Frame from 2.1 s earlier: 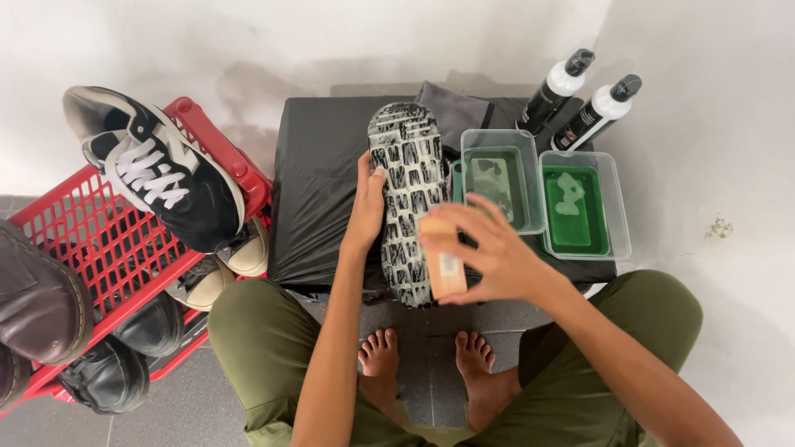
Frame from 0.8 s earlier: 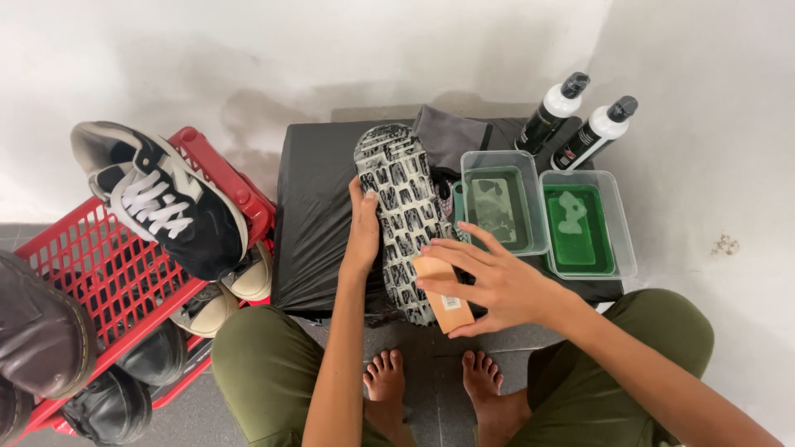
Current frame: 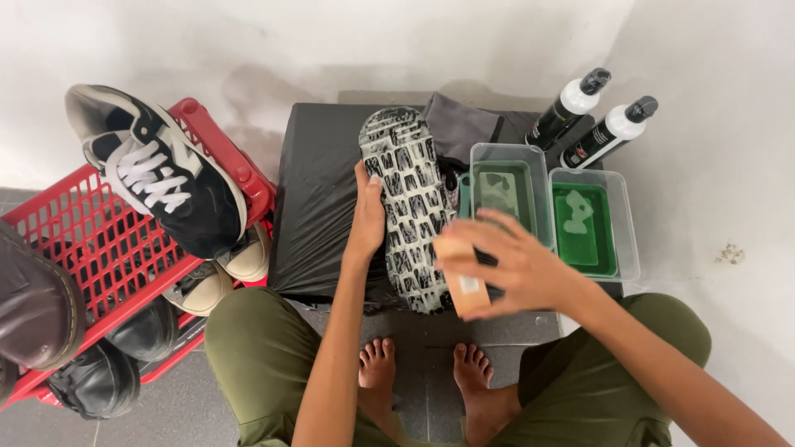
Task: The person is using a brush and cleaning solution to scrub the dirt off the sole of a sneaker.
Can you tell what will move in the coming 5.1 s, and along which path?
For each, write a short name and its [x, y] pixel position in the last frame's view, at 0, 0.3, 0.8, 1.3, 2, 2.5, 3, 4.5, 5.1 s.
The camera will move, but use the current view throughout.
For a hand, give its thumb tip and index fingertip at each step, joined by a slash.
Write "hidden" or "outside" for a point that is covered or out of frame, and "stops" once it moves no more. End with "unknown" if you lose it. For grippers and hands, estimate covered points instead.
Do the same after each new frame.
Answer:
sneaker with soapy black treaded sole: [410, 209] [414, 210] [410, 216] [399, 223] [402, 227] [413, 256] [426, 248] [434, 251] [461, 265]
wooden scrub brush with barcode sticker: [462, 276] [465, 290] [458, 283] [450, 285] [454, 283] [467, 295] [493, 271] [499, 274] [536, 289]
left hand: [374, 170]/[359, 152] [374, 175]/[359, 154] [376, 180]/[363, 157] [348, 178]/[368, 177] [356, 162]/[367, 183] [359, 189]/[375, 214] [361, 238]/[406, 212] [371, 247]/[408, 222] [393, 249]/[426, 238]
right hand: [458, 318]/[435, 265] [462, 327]/[442, 283] [448, 324]/[435, 273] [441, 325]/[428, 277] [453, 325]/[435, 279] [472, 348]/[453, 295] [490, 296]/[478, 252] [487, 298]/[480, 238] [527, 312]/[517, 253]

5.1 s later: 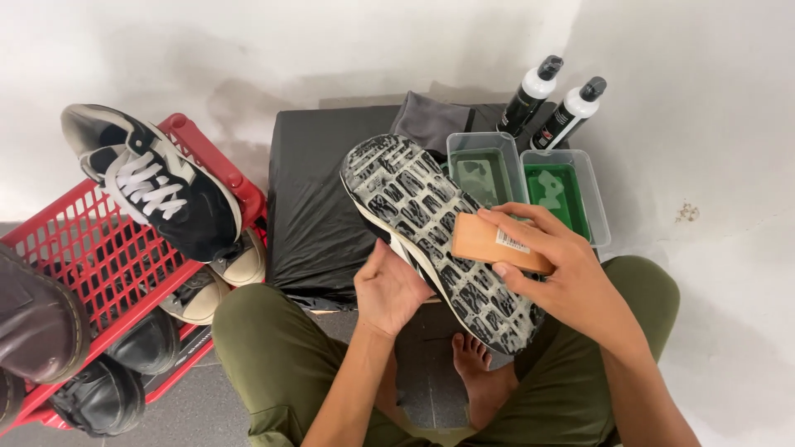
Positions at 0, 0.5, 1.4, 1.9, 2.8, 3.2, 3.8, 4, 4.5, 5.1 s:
sneaker with soapy black treaded sole: [441, 241] [440, 233] [418, 232] [416, 217] stops
wooden scrub brush with barcode sticker: [502, 243] [497, 226] [451, 248] [461, 228] [458, 218] [423, 230] [443, 223] [445, 224] [444, 232] [445, 219]
left hand: [378, 231]/[407, 219] [352, 249]/[410, 208] [358, 239]/[391, 214] [347, 242]/[379, 218] [349, 241]/[384, 206] [351, 240]/[393, 204] [350, 241]/[392, 209] [354, 241]/[401, 210] [355, 248]/[398, 219] [356, 242]/[396, 215]
right hand: [496, 264]/[484, 213] [495, 254]/[475, 205] [432, 262]/[425, 241] [444, 244]/[435, 221] [438, 235]/[438, 217] [410, 245]/[408, 224] [439, 237]/[429, 227] [440, 239]/[430, 226] [437, 247]/[430, 235] [445, 234]/[434, 224]

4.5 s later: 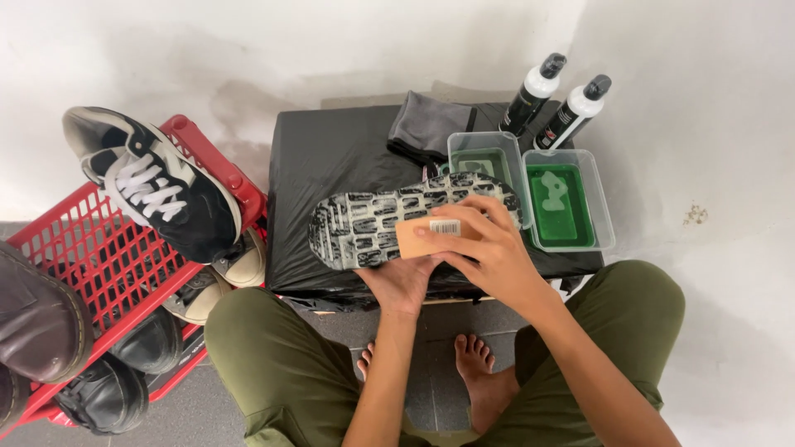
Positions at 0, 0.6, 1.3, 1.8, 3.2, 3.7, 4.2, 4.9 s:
sneaker with soapy black treaded sole: [414, 221] [417, 217] [415, 231] [417, 229] [413, 225] [401, 233] [392, 218] [394, 214]
wooden scrub brush with barcode sticker: [439, 235] [439, 222] [432, 216] [450, 219] [437, 237] [427, 241] [419, 217] [408, 209]
left hand: [351, 248]/[395, 219] [351, 243]/[392, 215] [338, 249]/[390, 238] [334, 243]/[395, 235] [350, 242]/[389, 218] [339, 252]/[374, 226] [332, 241]/[370, 217] [329, 240]/[369, 211]
right hand: [431, 250]/[423, 238] [439, 237]/[428, 227] [436, 234]/[421, 225] [460, 239]/[440, 232] [448, 251]/[426, 249] [440, 252]/[418, 254] [436, 226]/[409, 228] [422, 222]/[397, 219]

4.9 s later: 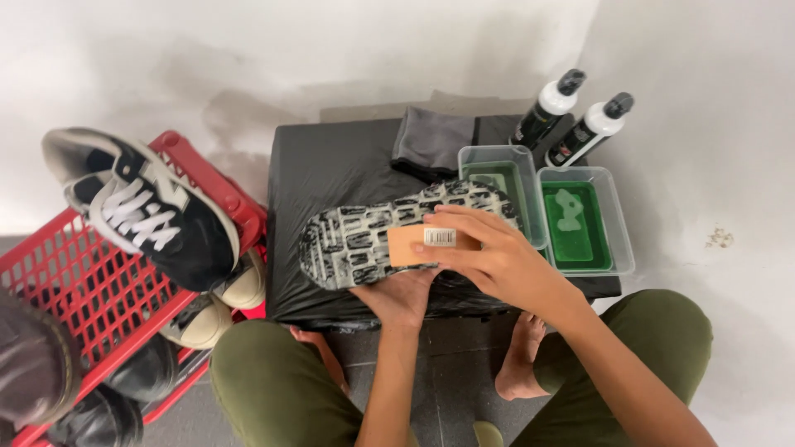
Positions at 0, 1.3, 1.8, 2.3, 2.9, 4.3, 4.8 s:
sneaker with soapy black treaded sole: [407, 236] [407, 239] [406, 241] [392, 235] [380, 210] [422, 276] [432, 290]
wooden scrub brush with barcode sticker: [431, 243] [455, 243] [450, 248] [443, 244] [405, 204] [440, 224] [442, 199]
left hand: [340, 266]/[381, 232] [345, 269]/[386, 232] [343, 268]/[385, 235] [322, 250]/[364, 223] [315, 218]/[359, 189] [377, 217]/[383, 224] [393, 224]/[393, 237]
right hand: [445, 257]/[420, 255] [466, 258]/[445, 254] [461, 264]/[439, 259] [452, 260]/[427, 255] [423, 236]/[386, 214] [448, 243]/[421, 232] [446, 217]/[420, 197]

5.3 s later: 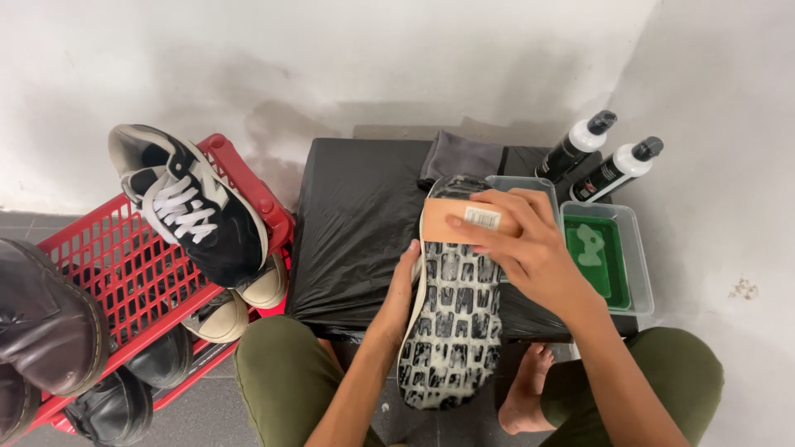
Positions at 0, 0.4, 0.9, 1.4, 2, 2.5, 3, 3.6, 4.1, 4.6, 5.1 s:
sneaker with soapy black treaded sole: [455, 292] [433, 279] [429, 275] [447, 262] [453, 263] [450, 261] [452, 266] [453, 264] [454, 262] stops
wooden scrub brush with barcode sticker: [470, 222] [453, 217] [452, 212] [454, 200] [469, 224] [473, 250] [472, 260] [471, 246] [473, 241] [467, 245] [466, 255]
left hand: [430, 218]/[414, 241] [387, 236]/[419, 235] [401, 245]/[388, 226] [425, 236]/[403, 207] [429, 236]/[411, 209] [428, 231]/[411, 212] [432, 232]/[412, 214] [434, 233]/[411, 197] [434, 229]/[414, 196] stops
right hand: [475, 239]/[454, 226] [460, 236]/[438, 217] [460, 230]/[443, 212] [460, 220]/[443, 201] [475, 236]/[451, 212] [486, 264]/[459, 254] [482, 275]/[459, 261] [480, 260]/[460, 246] [478, 257]/[458, 240] [463, 259]/[453, 241] [465, 264]/[449, 256]

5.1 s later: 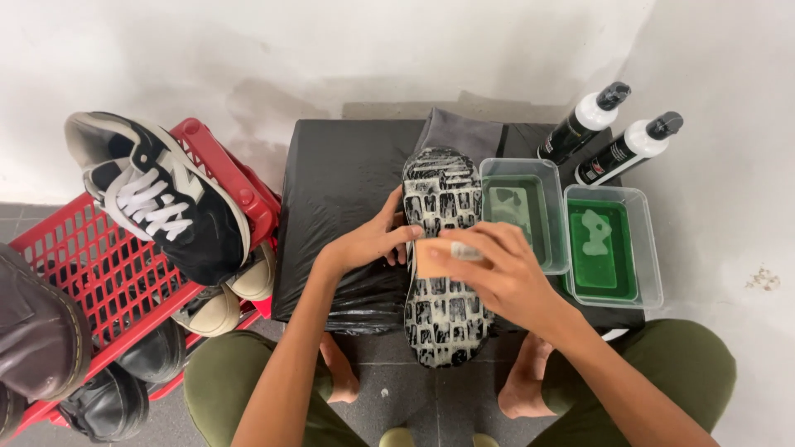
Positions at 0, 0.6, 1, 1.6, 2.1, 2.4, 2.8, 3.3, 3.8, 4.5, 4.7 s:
wooden scrub brush with barcode sticker: [457, 258] [456, 280] [462, 292] [457, 289] [460, 274] [456, 269] [457, 244] [450, 256] [445, 254] [437, 221] [440, 238]
right hand: [457, 268]/[439, 261] [463, 309]/[433, 298] [491, 342]/[433, 302] [456, 353]/[423, 290] [450, 331]/[426, 257] [445, 323]/[433, 262] [443, 289]/[434, 232] [438, 308]/[427, 252] [446, 304]/[422, 252] [430, 270]/[416, 217] [437, 286]/[421, 236]

